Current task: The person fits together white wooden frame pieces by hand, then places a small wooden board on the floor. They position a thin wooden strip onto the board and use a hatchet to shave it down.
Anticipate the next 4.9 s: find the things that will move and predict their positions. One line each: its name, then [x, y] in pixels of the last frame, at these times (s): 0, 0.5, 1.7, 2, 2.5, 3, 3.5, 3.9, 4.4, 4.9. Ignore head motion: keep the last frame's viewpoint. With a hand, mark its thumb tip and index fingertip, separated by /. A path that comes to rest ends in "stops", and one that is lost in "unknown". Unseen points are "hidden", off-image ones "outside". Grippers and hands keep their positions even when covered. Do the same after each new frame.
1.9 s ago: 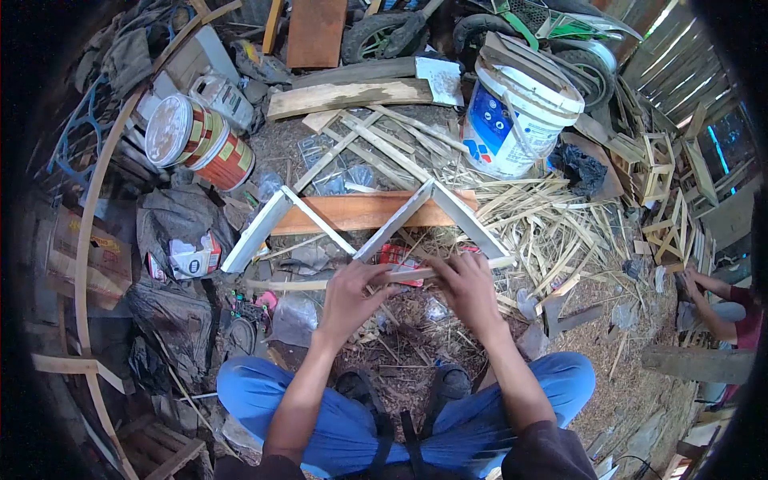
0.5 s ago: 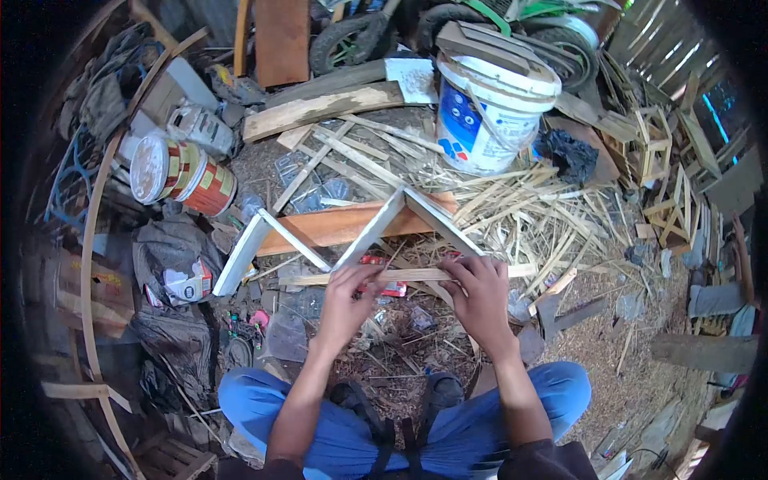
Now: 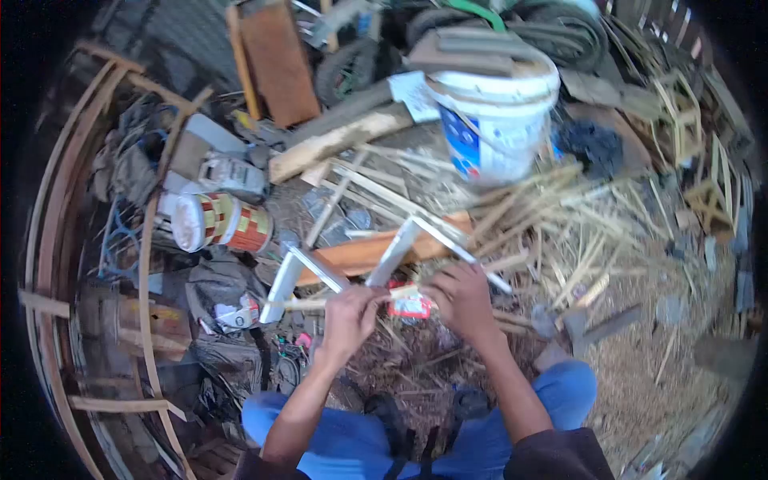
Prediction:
long thin wooden strip: [398, 293] [399, 298] [480, 309] [472, 295] stops
small thick wooden board: [552, 356] [552, 356] [552, 356] [552, 356] [552, 356] [548, 469] [547, 470] [583, 453] [534, 414] [478, 348]
left hand: [377, 301]/[384, 296] [360, 307]/[361, 299] [441, 330]/[444, 318] [491, 374]/[501, 359] [523, 410]/[541, 397] [526, 412]/[540, 403] [531, 431]/[552, 415] [546, 459]/[588, 413] [510, 428]/[526, 403] [438, 374]/[438, 321]
right hand: [429, 293]/[428, 284] [396, 309]/[388, 296] [508, 375]/[514, 350] [537, 411]/[569, 387] [519, 434]/[560, 407] [551, 429]/[574, 412] [536, 435]/[560, 414] [572, 444]/[602, 430] [548, 441]/[586, 411] [471, 370]/[472, 344]

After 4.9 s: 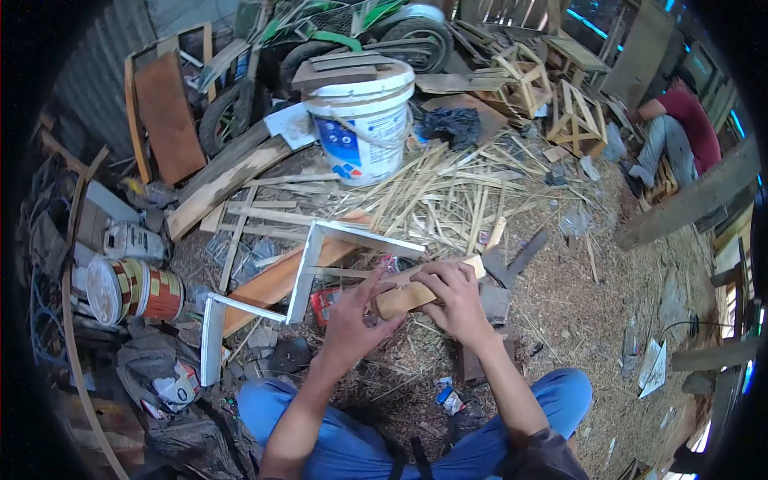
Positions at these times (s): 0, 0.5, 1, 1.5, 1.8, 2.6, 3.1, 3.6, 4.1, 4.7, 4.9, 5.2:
small thick wooden board: [422, 290] [406, 295] [400, 290] [416, 285] [441, 280] [412, 258] [412, 258] [412, 258] [412, 258] [412, 258] [418, 260] [413, 264]
hatchet: [516, 264] [516, 264] [516, 264] [516, 264] [516, 264] [523, 258] [549, 264] [553, 294] [548, 290] stops
short pale wooden strip: [496, 235] [496, 235] [496, 235] [496, 235] [496, 235] [496, 235] [496, 235] [497, 241] [506, 264] [499, 271] [488, 238] [472, 232]
left hand: [401, 323]/[379, 262] [399, 318]/[387, 275] [397, 304]/[384, 275] [416, 292]/[412, 259] [452, 292]/[449, 260] [496, 285]/[485, 267] [499, 278]/[492, 267] [498, 269]/[487, 252] [506, 262]/[500, 260] [502, 276]/[488, 251] [441, 262]/[411, 228] [408, 259]/[370, 237]
right hand: [427, 309]/[416, 278] [443, 312]/[437, 273] [432, 299]/[420, 272] [423, 293]/[427, 260] [480, 293]/[485, 257] [495, 277]/[500, 258] [517, 266]/[526, 261] [524, 283]/[532, 282] [520, 260]/[517, 245] [513, 279]/[517, 268] [501, 259]/[502, 240] [483, 253]/[485, 234]

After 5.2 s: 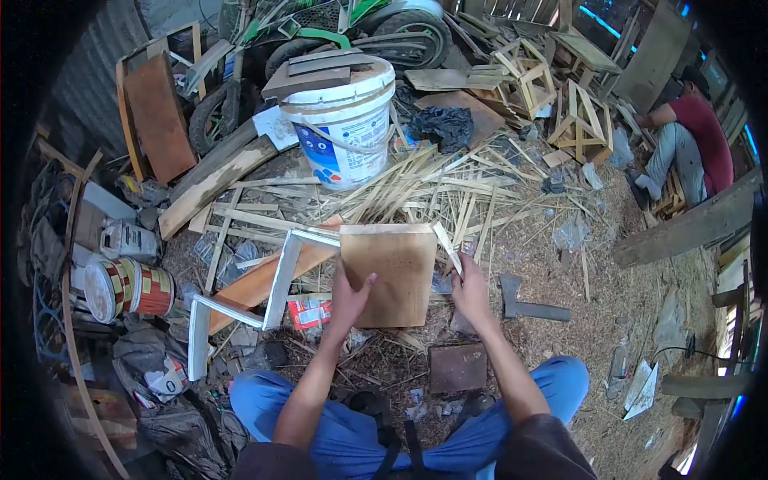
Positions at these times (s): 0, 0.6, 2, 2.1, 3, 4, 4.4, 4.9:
small thick wooden board: [388, 275] [438, 257] [458, 296] [456, 313] stops
hatchet: [526, 308] [526, 308] [526, 308] [526, 308] [526, 308] [529, 322] [536, 326] [522, 316]
short pale wooden strip: [448, 248] [486, 249] [536, 265] [523, 272] [468, 326] [496, 315] [475, 318] [462, 322]
left hand: [375, 276]/[339, 250] [440, 291]/[418, 260] [442, 335]/[459, 309] [441, 352]/[460, 333] [454, 339]/[458, 319] [484, 328]/[493, 317] [474, 335]/[480, 323] [449, 325]/[451, 314]
right hand: [455, 273]/[460, 252] [501, 275]/[503, 252] [547, 292]/[551, 276] [535, 295]/[539, 278] [484, 323]/[482, 308] [520, 320]/[519, 312] [516, 323]/[529, 311] [507, 312]/[518, 298]

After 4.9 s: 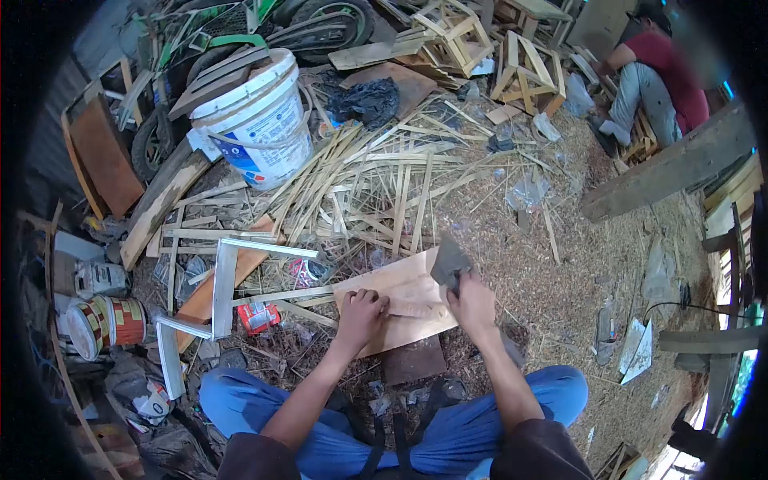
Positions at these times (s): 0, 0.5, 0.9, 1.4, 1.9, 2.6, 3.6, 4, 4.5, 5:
hatchet: [468, 294] [449, 291] [435, 303] [440, 301] [446, 292] [455, 298] [445, 310] [440, 311] [443, 315] [447, 319]
right hand: [449, 292]/[460, 274] [436, 298]/[450, 282] [431, 314]/[438, 297] [430, 306]/[442, 288] [436, 300]/[446, 283] [443, 300]/[453, 287] [434, 302]/[442, 301] [433, 310]/[442, 298] [434, 316]/[441, 304] [439, 316]/[448, 307]

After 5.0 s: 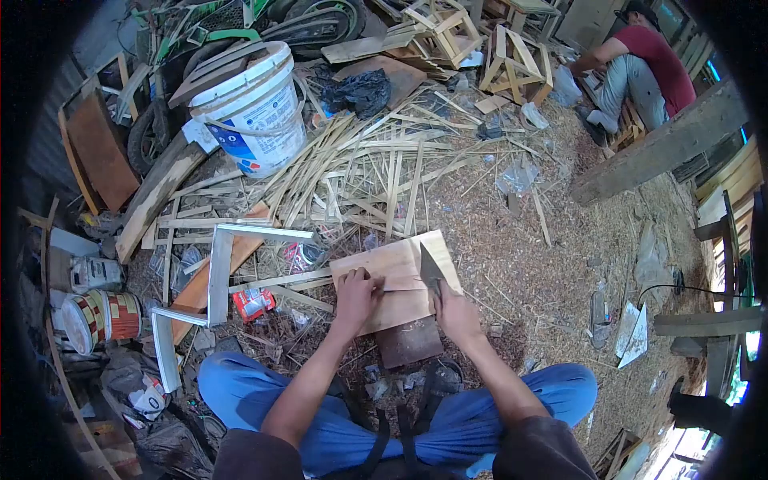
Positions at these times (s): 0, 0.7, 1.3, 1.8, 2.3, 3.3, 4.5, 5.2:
hatchet: [442, 293] [444, 298] [459, 282] [452, 279] [449, 281] [445, 282] [446, 283] [437, 305]
short pale wooden strip: [397, 284] [399, 283] [403, 288] [407, 292] [404, 297] [385, 296] [393, 279] [389, 279]
left hand: [382, 290]/[381, 283] [381, 289]/[380, 265] [391, 305]/[383, 287] [398, 310]/[389, 295] [396, 317]/[387, 296] [364, 302]/[368, 286] [373, 292]/[382, 269] [372, 289]/[384, 267]
right hand: [434, 293]/[442, 284] [437, 297]/[444, 292] [450, 282]/[460, 273] [443, 280]/[451, 269] [427, 302]/[451, 275] [422, 305]/[446, 276] [428, 295]/[448, 273] [425, 301]/[434, 284]

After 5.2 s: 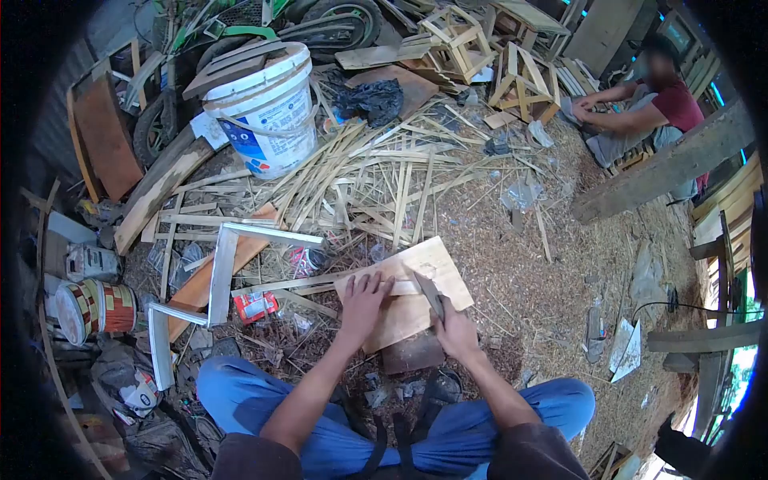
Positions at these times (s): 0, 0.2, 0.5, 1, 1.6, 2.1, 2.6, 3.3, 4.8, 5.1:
hatchet: [443, 316] [451, 302] [473, 297] [455, 293] [461, 302] [445, 302] [441, 304] [457, 289] [440, 280] [443, 283]
short pale wooden strip: [396, 288] [398, 287] [400, 287] [399, 286] [400, 286] [400, 286] [399, 287] [372, 268] [384, 260] [383, 261]
left hand: [379, 298]/[391, 276] [382, 298]/[390, 277] [383, 299]/[390, 278] [385, 298]/[390, 276] [385, 297]/[389, 275] [383, 300]/[390, 279] [380, 298]/[388, 278] [383, 291]/[390, 283] [392, 286]/[389, 260] [388, 291]/[388, 262]
right hand: [431, 311]/[440, 294] [435, 301]/[446, 289] [451, 281]/[460, 273] [443, 291]/[448, 284] [450, 296]/[457, 295] [435, 303]/[443, 300] [432, 299]/[441, 295] [450, 276]/[455, 281] [431, 270]/[422, 280] [429, 282]/[428, 288]

